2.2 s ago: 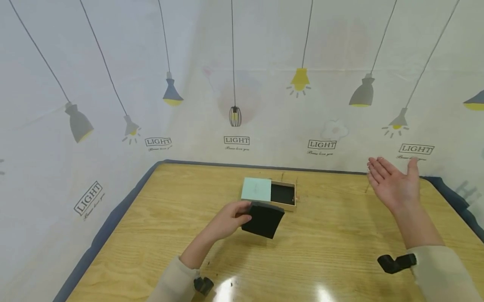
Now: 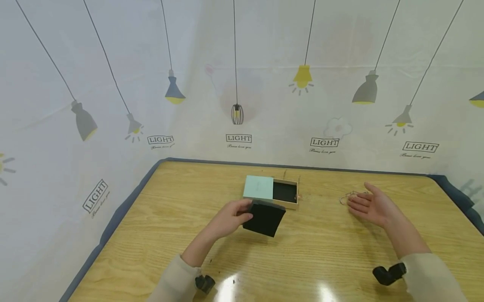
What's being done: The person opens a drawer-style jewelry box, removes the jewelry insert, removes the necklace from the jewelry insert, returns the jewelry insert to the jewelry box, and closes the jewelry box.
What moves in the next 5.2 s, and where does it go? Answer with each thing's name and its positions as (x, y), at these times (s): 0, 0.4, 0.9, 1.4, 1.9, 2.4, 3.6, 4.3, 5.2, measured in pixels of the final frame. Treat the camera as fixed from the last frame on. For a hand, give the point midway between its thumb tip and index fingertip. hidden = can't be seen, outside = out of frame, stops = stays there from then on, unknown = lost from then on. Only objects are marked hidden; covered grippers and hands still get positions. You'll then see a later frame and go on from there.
black square jewelry insert: (265, 218) (265, 218) (266, 217) (268, 216) (268, 216) (271, 217) (276, 224) (276, 224) (280, 214)
left hand: (253, 204) (253, 204) (256, 205) (258, 205) (259, 206) (262, 205) (268, 206) (268, 207) (265, 202)
right hand: (357, 186) (353, 184) (338, 179) (324, 182) (313, 189) (300, 196) (287, 210) (285, 211) (289, 202)

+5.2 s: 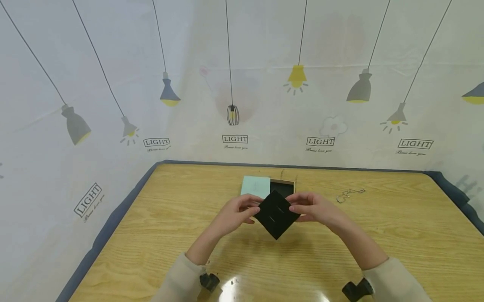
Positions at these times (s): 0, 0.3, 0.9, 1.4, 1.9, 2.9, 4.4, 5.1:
black square jewelry insert: (277, 214) (279, 211) (284, 204) (285, 194) (288, 187) (290, 187) (283, 189) (282, 190)
left hand: (262, 202) (261, 202) (260, 201) (259, 196) (260, 197) (260, 201) (258, 193) (257, 193)
right hand: (286, 201) (289, 198) (293, 194) (296, 189) (300, 181) (299, 180) (291, 186) (289, 188)

